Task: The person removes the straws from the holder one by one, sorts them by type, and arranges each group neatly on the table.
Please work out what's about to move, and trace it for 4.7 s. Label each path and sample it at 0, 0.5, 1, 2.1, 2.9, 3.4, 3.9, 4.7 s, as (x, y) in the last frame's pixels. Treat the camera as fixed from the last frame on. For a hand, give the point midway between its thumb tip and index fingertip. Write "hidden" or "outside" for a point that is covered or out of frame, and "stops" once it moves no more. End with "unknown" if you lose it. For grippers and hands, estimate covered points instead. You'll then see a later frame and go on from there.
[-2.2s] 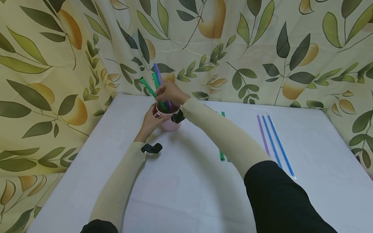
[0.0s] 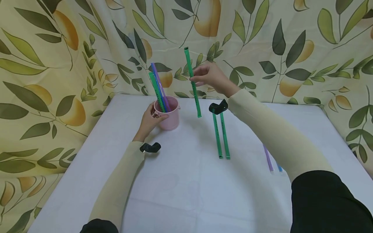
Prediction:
green wrapped straw: (193, 82) (207, 96) (217, 109) (231, 125) (230, 130) (229, 130) (230, 130) (230, 135)
right hand: (197, 78) (212, 90) (224, 102) (236, 118) (235, 122) (235, 123) (236, 124) (240, 122)

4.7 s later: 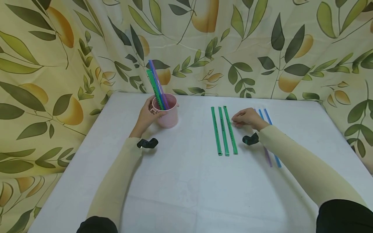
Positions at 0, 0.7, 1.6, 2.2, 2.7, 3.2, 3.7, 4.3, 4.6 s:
right hand: (239, 119) (240, 115) (220, 94) (204, 88) (190, 86) (177, 85) (171, 85) (166, 87) (166, 88)

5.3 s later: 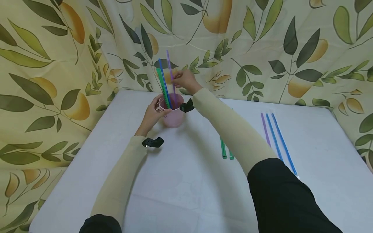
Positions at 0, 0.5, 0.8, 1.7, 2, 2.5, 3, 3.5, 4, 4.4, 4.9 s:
purple straw: (172, 78) (173, 66) (175, 58) (200, 87) (212, 95) (242, 108) (269, 119) (270, 130) (266, 137) (266, 140) (265, 141)
right hand: (178, 81) (178, 66) (180, 58) (204, 85) (216, 92) (245, 102) (271, 111) (273, 121) (269, 128) (269, 130) (269, 132)

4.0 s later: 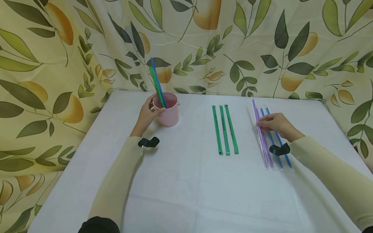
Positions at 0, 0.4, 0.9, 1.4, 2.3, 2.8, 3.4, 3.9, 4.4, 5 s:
right hand: (263, 123) (264, 125) (263, 127) (263, 128) (257, 110) (238, 90) (198, 75) (174, 81) (166, 86) (163, 87)

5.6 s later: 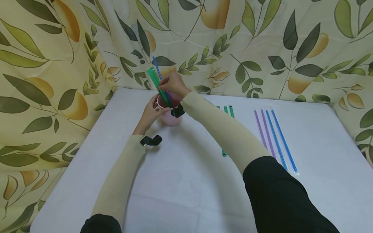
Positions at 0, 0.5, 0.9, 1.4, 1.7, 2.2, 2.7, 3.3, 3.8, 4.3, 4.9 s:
green wrapped straw: (160, 87) (158, 88) (160, 88) (161, 84) (164, 80) (174, 65) (201, 64) (229, 96) (222, 118) (217, 125) (216, 129)
right hand: (166, 87) (160, 90) (160, 88) (164, 81) (166, 74) (176, 55) (203, 53) (229, 83) (223, 103) (220, 110) (220, 114)

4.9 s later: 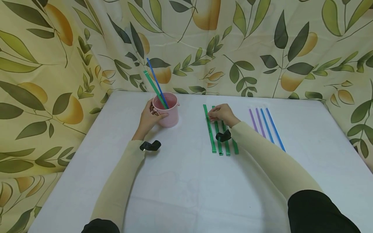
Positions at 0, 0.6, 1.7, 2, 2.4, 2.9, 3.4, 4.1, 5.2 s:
blue straw: (157, 83) (157, 83) (157, 83) (157, 83) (157, 83) (154, 84) (154, 80) (154, 73) (178, 76)
right hand: (215, 114) (208, 101) (171, 77) (167, 75) (165, 79) (163, 84) (163, 82) (163, 70) (184, 76)

